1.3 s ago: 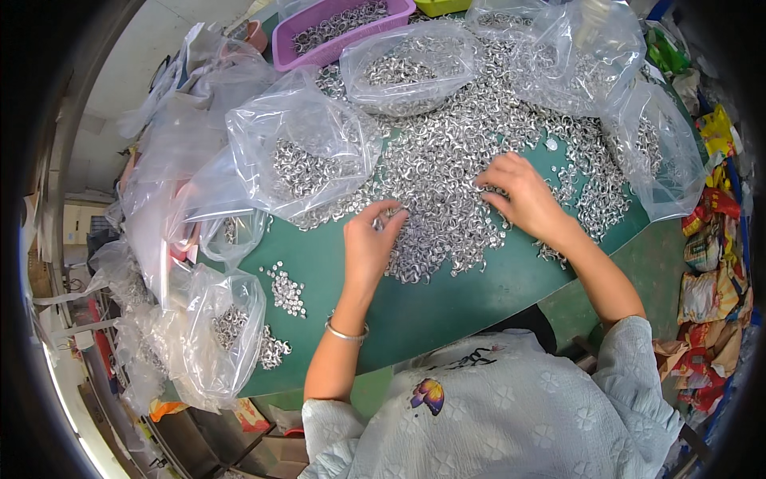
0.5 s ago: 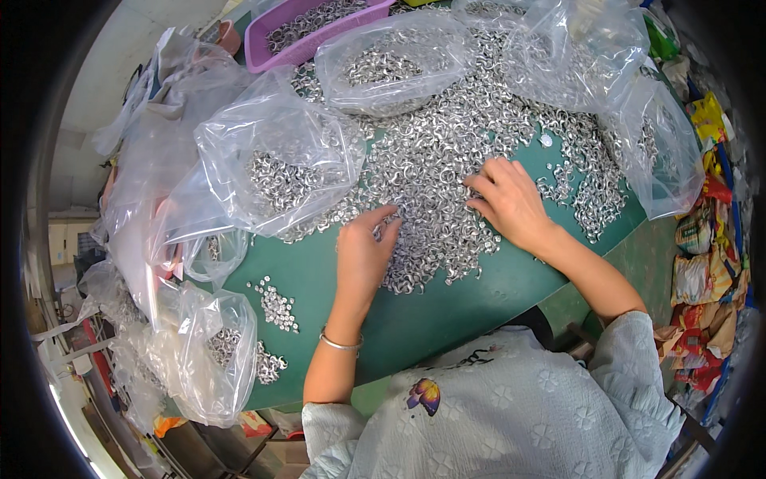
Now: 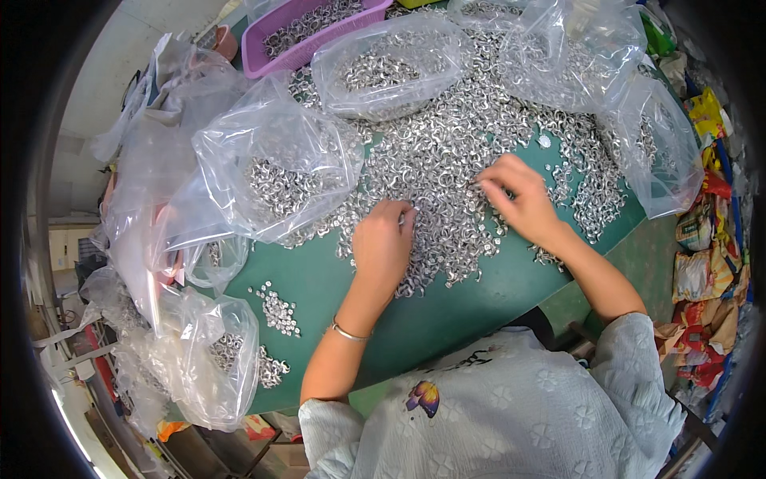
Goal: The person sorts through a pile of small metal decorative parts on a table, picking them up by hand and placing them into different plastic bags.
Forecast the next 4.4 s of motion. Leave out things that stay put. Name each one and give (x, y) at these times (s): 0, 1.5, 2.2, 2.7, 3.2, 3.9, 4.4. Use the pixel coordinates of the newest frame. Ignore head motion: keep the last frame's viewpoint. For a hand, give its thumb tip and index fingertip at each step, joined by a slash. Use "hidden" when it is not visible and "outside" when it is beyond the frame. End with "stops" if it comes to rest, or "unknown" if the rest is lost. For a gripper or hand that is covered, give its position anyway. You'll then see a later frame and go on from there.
handful of small silver metal parts: hidden hidden hidden hidden (404, 187) (411, 204) (417, 208)
left hand: (413, 213)/(406, 205) (387, 189)/(389, 188) (427, 142)/(420, 130) (410, 141)/(414, 145) (400, 167)/(407, 167) (429, 186)/(439, 173) (445, 204)/(457, 201)
right hand: (487, 185)/(489, 184) (488, 158)/(490, 160) (521, 121)/(517, 125) (495, 167)/(494, 155) (497, 165)/(499, 156) (451, 186)/(448, 183) (453, 186)/(445, 187)

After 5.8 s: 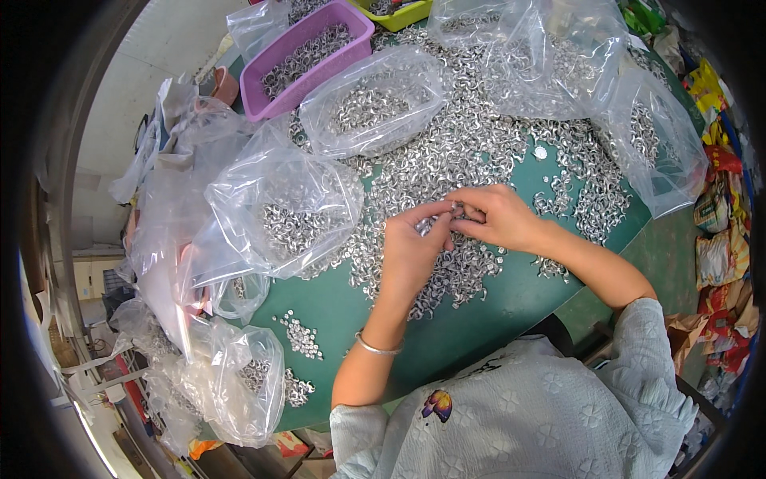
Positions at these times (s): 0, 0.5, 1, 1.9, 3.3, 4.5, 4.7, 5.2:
handful of small silver metal parts: (425, 225) (431, 226) (422, 221) hidden hidden (391, 207) (392, 211) (403, 217)
left hand: (446, 216)/(453, 208) (450, 211)/(458, 203) (444, 207)/(448, 202) (416, 184)/(408, 177) (432, 164)/(430, 159) (414, 193)/(419, 190) stops
right hand: (457, 225)/(451, 206) (455, 218)/(453, 201) (458, 215)/(450, 198) (441, 152)/(446, 155) (471, 140)/(468, 142) (434, 151)/(433, 145) (449, 135)/(449, 138) (435, 217)/(433, 199)

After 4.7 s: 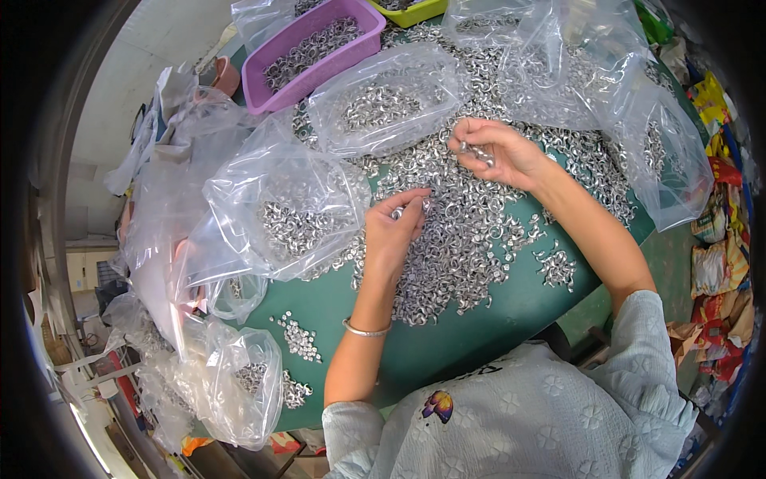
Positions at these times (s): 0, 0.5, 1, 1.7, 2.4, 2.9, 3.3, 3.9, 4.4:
handful of small silver metal parts: (399, 213) (410, 220) (415, 228) (412, 235) (417, 257) (430, 273) (428, 285) (444, 293) (452, 308)
left hand: (422, 200)/(429, 194) (427, 201)/(429, 193) (430, 209)/(430, 202) (399, 202)/(419, 204) (407, 219)/(427, 219) (429, 237)/(438, 230) (427, 245)/(440, 240) (446, 261)/(459, 251) (468, 274)/(492, 270)
right hand: (462, 139)/(461, 141) (444, 221)/(441, 203) (451, 215)/(453, 204) (448, 172)/(453, 165) (481, 184)/(474, 174) (483, 183)/(479, 178) (503, 172)/(497, 179) (500, 215)/(492, 199) (468, 325)/(474, 316)

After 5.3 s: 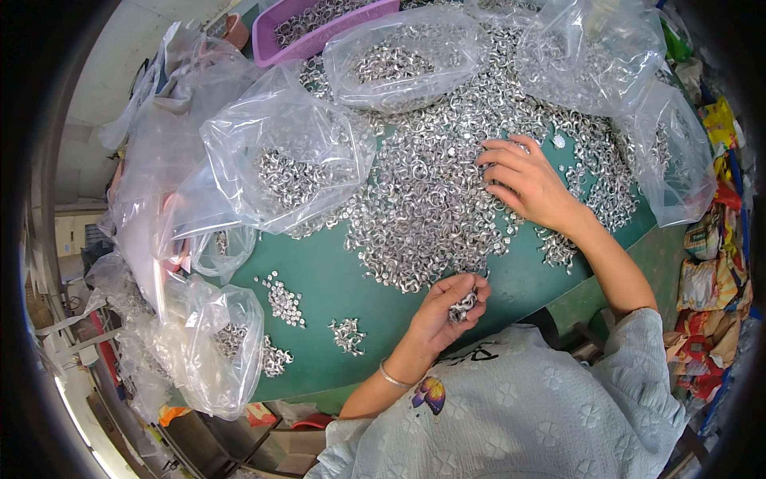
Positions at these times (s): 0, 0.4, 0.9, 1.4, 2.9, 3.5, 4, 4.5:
handful of small silver metal parts: (462, 307) (459, 309) (446, 302) (430, 264) hidden (404, 216) (455, 251) (435, 270)
left hand: (466, 274)/(478, 286) (466, 280)/(481, 279) (453, 270)/(467, 271) (434, 228)/(448, 234) (443, 187)/(432, 179) (404, 184)/(415, 187) (443, 214)/(467, 220) (403, 229)/(446, 244)
right hand: (493, 189)/(491, 180) (495, 184)/(493, 174) (498, 192)/(496, 177) (475, 161)/(470, 151) (488, 142)/(494, 157) (462, 154)/(467, 153) (448, 190)/(445, 212) (426, 189)/(419, 184)

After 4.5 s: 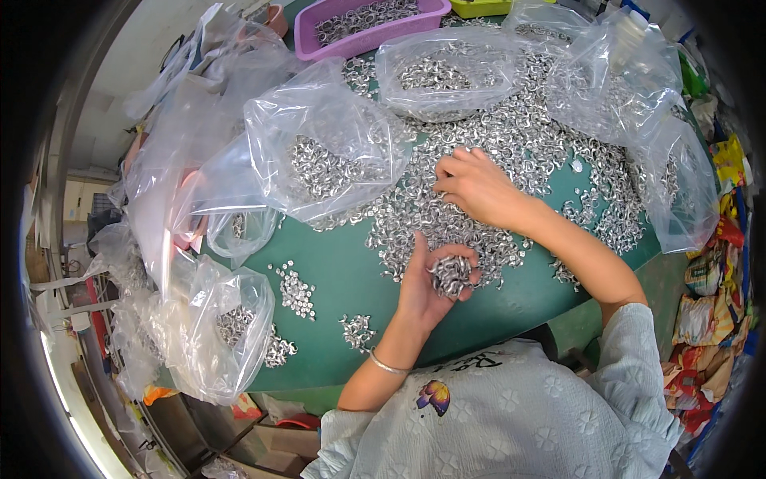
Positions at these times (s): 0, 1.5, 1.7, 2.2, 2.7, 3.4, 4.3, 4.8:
handful of small silver metal parts: (451, 275) (423, 290) (426, 289) (427, 289) (432, 244) (481, 239) (662, 168) hidden
left hand: (424, 233)/(464, 251) (419, 263)/(434, 262) (422, 262)/(436, 260) (422, 261)/(437, 259) (403, 229)/(411, 211) (458, 260)/(449, 218) (402, 246)/(396, 226) (472, 165)/(474, 140)
right hand: (449, 199)/(443, 193) (461, 196)/(454, 195) (464, 166)/(465, 178) (422, 197)/(427, 189) (471, 206)/(450, 200) (492, 213)/(481, 210) (676, 147)/(666, 141) (508, 179)/(508, 169)

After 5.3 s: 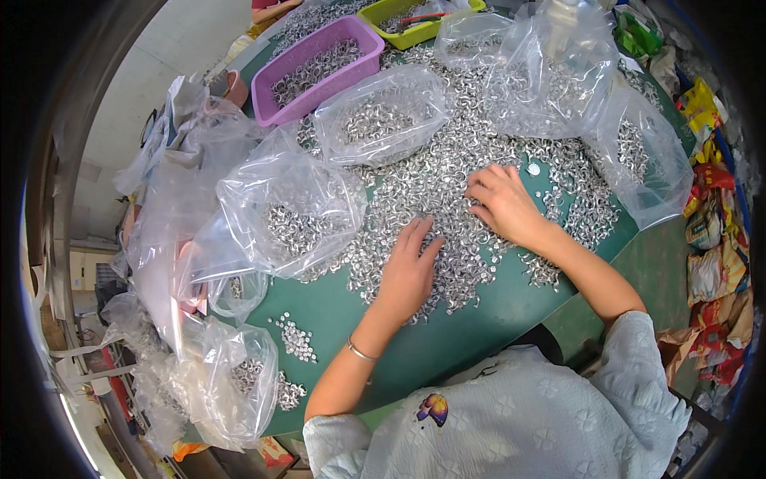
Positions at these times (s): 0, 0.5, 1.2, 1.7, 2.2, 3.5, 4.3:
small bunch of curved silver metal parts: hidden (496, 184) (450, 165) hidden hidden hidden (435, 182)
left hand: (423, 262)/(441, 238) (436, 247)/(434, 218) (393, 224)/(390, 209) (392, 220)/(390, 212) (409, 213)/(399, 203) (388, 232)/(399, 224) (392, 250)/(394, 223)
right hand: (476, 211)/(473, 198) (487, 177)/(479, 175) (432, 178)/(438, 178) (428, 204)/(445, 194) (444, 198)/(448, 194) (430, 188)/(427, 187) (422, 163)/(419, 175)

